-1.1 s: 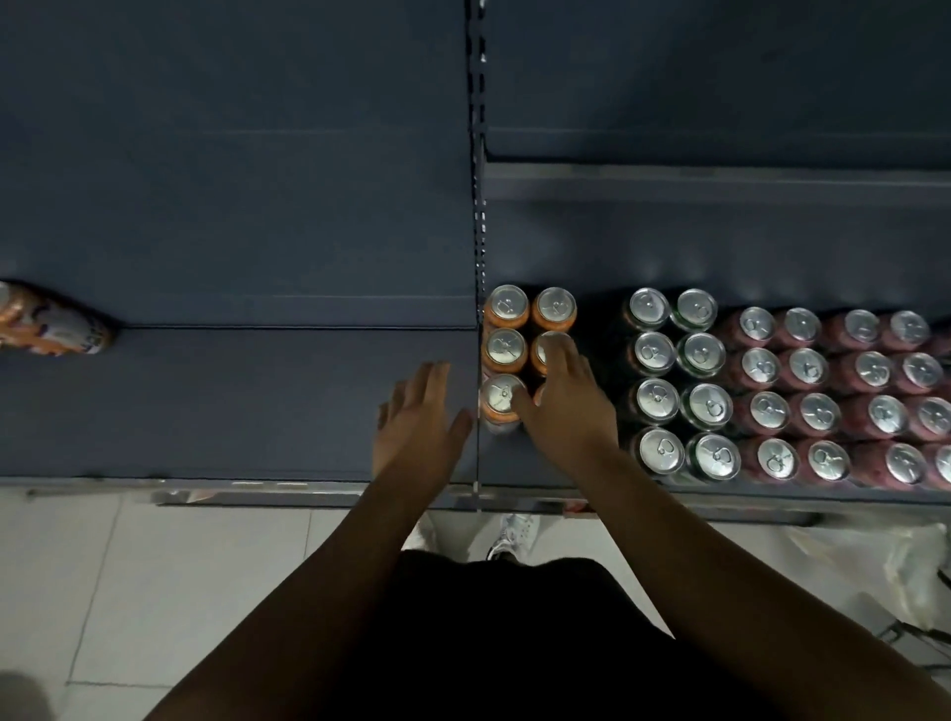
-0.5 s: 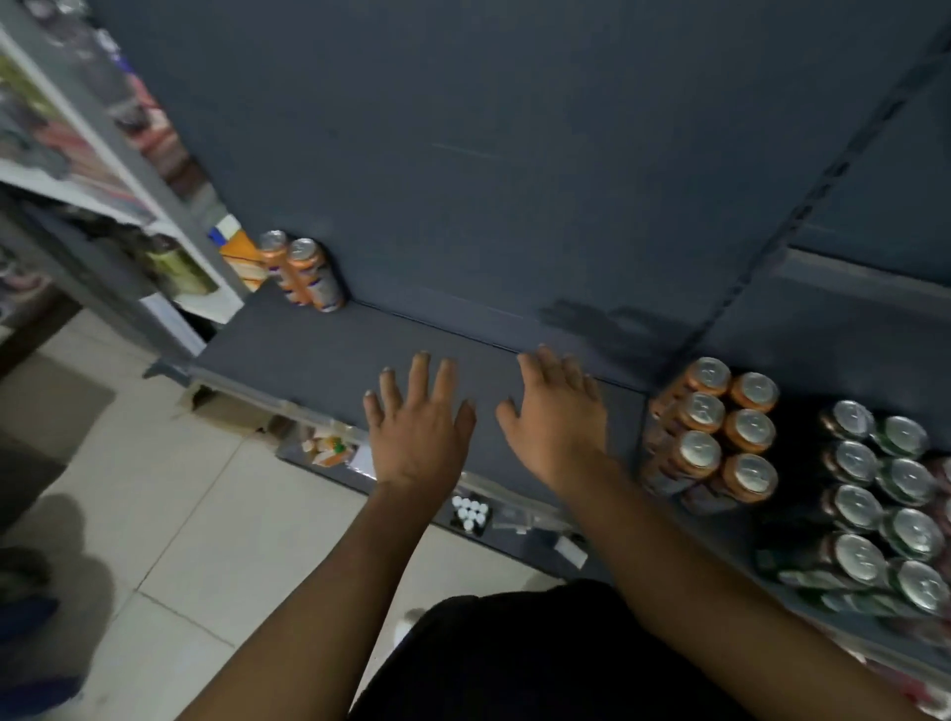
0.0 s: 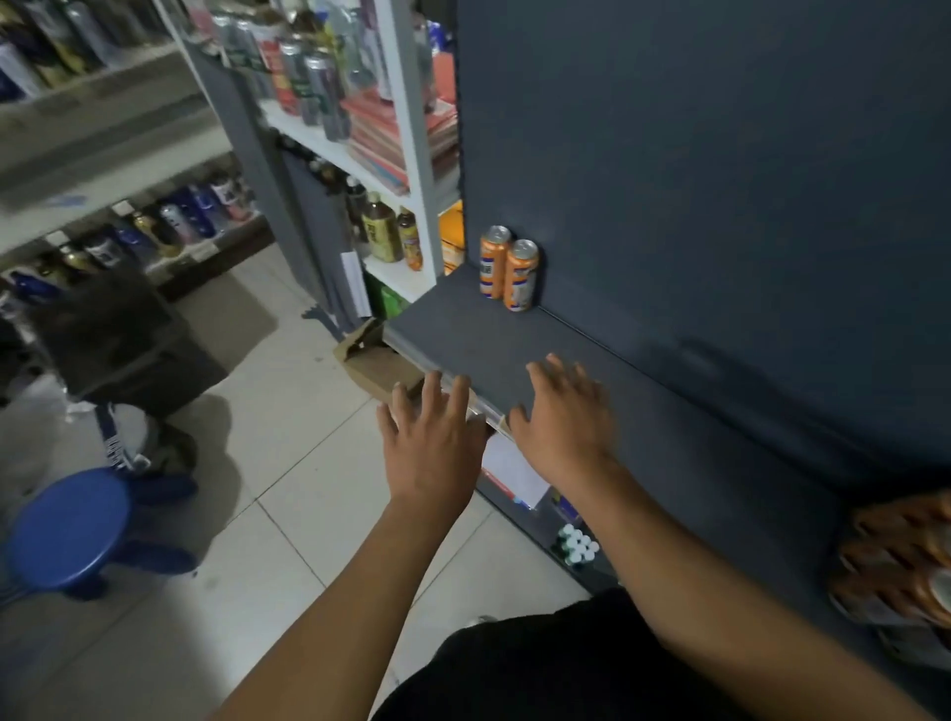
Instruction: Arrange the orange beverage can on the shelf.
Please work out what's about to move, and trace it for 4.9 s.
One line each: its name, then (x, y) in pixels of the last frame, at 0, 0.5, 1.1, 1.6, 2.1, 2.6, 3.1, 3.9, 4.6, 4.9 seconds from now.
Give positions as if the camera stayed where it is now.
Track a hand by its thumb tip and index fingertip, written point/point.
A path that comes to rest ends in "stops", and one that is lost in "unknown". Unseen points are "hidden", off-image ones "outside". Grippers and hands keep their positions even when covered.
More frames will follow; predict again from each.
orange beverage can: (493, 263) (493, 263) (493, 263) (497, 256) (493, 256) (473, 253) (513, 249) (779, 481) outside outside
orange beverage can: (520, 277) (520, 277) (520, 277) (526, 274) (533, 295) (527, 312) (560, 319) (877, 646) outside outside
left hand: (475, 419)/(456, 388) (468, 331)/(450, 300) (484, 266)/(472, 244) (494, 264)/(486, 241) (501, 262)/(499, 251) (478, 212)/(482, 225) (526, 207)/(534, 237) (827, 495)/(844, 496) outside outside
right hand: (516, 403)/(534, 359) (512, 325)/(527, 296) (530, 275)/(549, 266) (505, 256)/(532, 259) (499, 274)/(528, 290) (537, 260)/(533, 292) (557, 263)/(563, 298) (904, 589)/outside outside outside

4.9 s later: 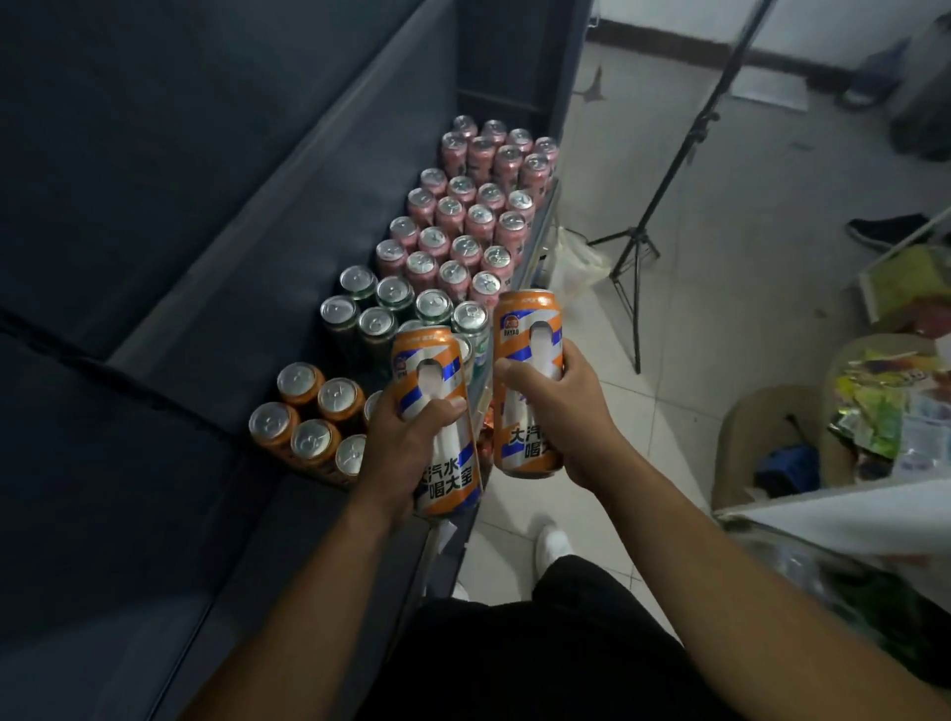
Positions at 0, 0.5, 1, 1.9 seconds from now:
orange beverage can: (435, 422) (433, 357) (410, 467) (406, 467)
orange beverage can: (528, 384) (490, 296) (441, 379) (428, 425)
left hand: (461, 406)/(453, 379) (448, 331)/(408, 335) (435, 455)/(374, 467) (434, 450)/(378, 464)
right hand: (498, 367)/(514, 346) (457, 309)/(458, 289) (436, 412)/(417, 375) (441, 454)/(417, 426)

